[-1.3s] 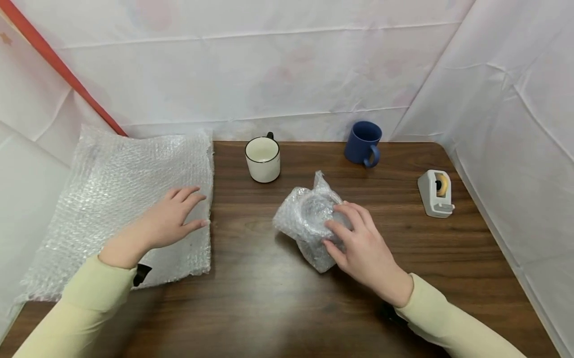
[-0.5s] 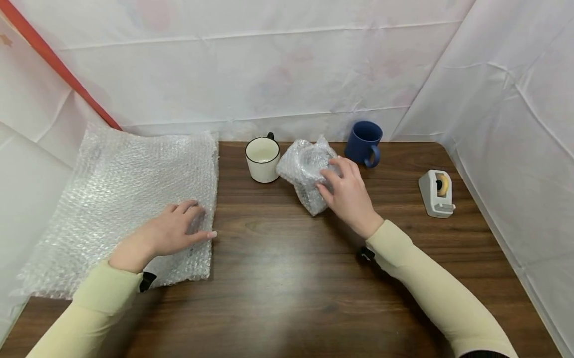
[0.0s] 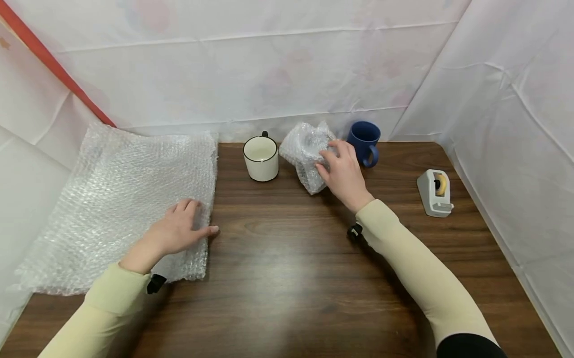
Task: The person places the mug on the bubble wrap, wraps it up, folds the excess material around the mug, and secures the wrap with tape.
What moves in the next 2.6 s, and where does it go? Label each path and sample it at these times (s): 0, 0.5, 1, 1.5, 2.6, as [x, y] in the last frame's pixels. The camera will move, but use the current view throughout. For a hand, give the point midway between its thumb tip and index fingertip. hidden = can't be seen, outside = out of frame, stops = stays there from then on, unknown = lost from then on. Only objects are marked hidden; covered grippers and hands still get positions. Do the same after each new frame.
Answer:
bubble wrap sheet: [128, 205] [128, 203] [127, 201] [145, 177] [292, 230]
left hand: [200, 215] [187, 217] [172, 210] [171, 194] [258, 311]
right hand: [311, 159] [310, 152] [337, 172] [372, 195] [359, 219]

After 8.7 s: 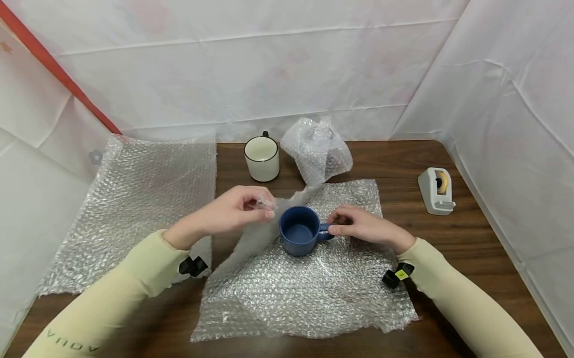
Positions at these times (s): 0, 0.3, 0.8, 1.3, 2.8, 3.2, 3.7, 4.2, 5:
bubble wrap sheet: [309, 266] [310, 268] [309, 267] [315, 267] [294, 252] [294, 249] stops
left hand: [265, 216] [283, 227] [282, 240] [282, 243] [286, 225] [280, 220] [282, 220] [264, 248] [229, 298]
right hand: [321, 228] [320, 228] [320, 229] [349, 239] [321, 222] [307, 228] [297, 251] stops

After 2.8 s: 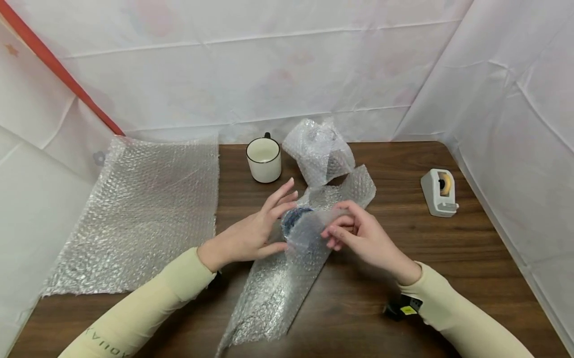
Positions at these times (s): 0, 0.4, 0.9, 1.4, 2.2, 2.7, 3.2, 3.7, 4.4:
bubble wrap sheet: [296, 254] [296, 251] [294, 249] [294, 250] [294, 249] [302, 234] [311, 224] [316, 224] [321, 221]
left hand: [287, 226] [281, 221] [284, 222] [266, 250] [231, 299] [259, 238] [284, 214] [288, 225] [293, 239]
right hand: [323, 223] [309, 229] [299, 253] [300, 255] [297, 253] [299, 254] [305, 245] [358, 190] [344, 191]

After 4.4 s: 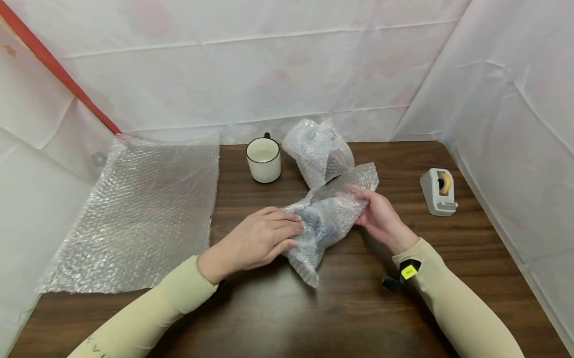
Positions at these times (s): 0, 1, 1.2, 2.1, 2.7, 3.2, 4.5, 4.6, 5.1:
bubble wrap sheet: [321, 221] [318, 231] [310, 237] [310, 237] [321, 235] stops
strip of clear tape: hidden hidden hidden hidden hidden hidden [453, 191] [459, 195] [453, 211]
left hand: [293, 239] [288, 244] [287, 240] [292, 247] [309, 254] [294, 254] [303, 253] stops
right hand: [343, 191] [323, 218] [316, 219] [313, 221] [371, 203] [444, 196] [455, 193] [461, 194] [451, 221]

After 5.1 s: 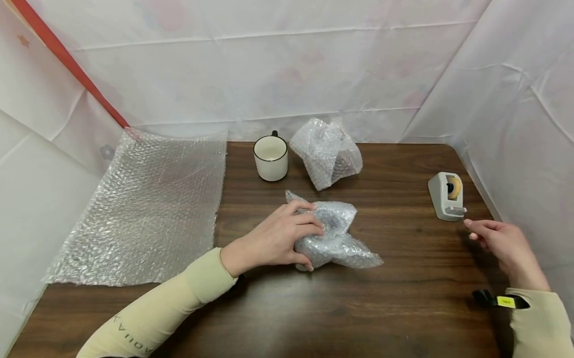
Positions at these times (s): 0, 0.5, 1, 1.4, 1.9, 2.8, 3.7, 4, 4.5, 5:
strip of clear tape: [463, 216] [456, 219] [426, 213] [373, 229] [334, 241] hidden hidden hidden hidden hidden
right hand: [460, 225] [450, 231] [423, 222] [372, 236] [332, 250] [316, 252] [311, 242] [319, 238] [327, 232] [328, 234]

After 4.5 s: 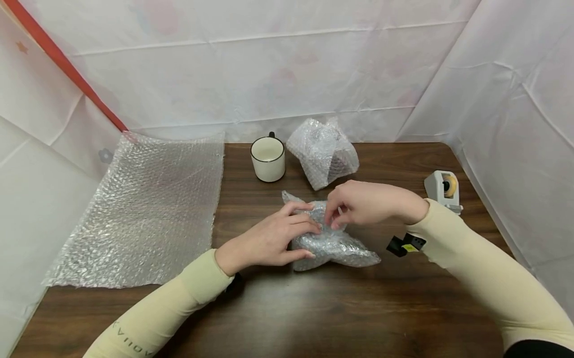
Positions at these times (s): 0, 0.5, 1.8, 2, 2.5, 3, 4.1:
bubble wrap sheet: [326, 235] [327, 235] [319, 232] [319, 232] [318, 231] [340, 227] [377, 176]
blue mug: [323, 229] [323, 229] [319, 229] [320, 229] [318, 229] [343, 226] [379, 175]
left hand: [309, 246] [310, 246] [308, 245] [307, 244] [302, 237] [245, 210] [195, 213]
right hand: [324, 230] [324, 233] [315, 253] [315, 251] [313, 252] [340, 247] [370, 181]

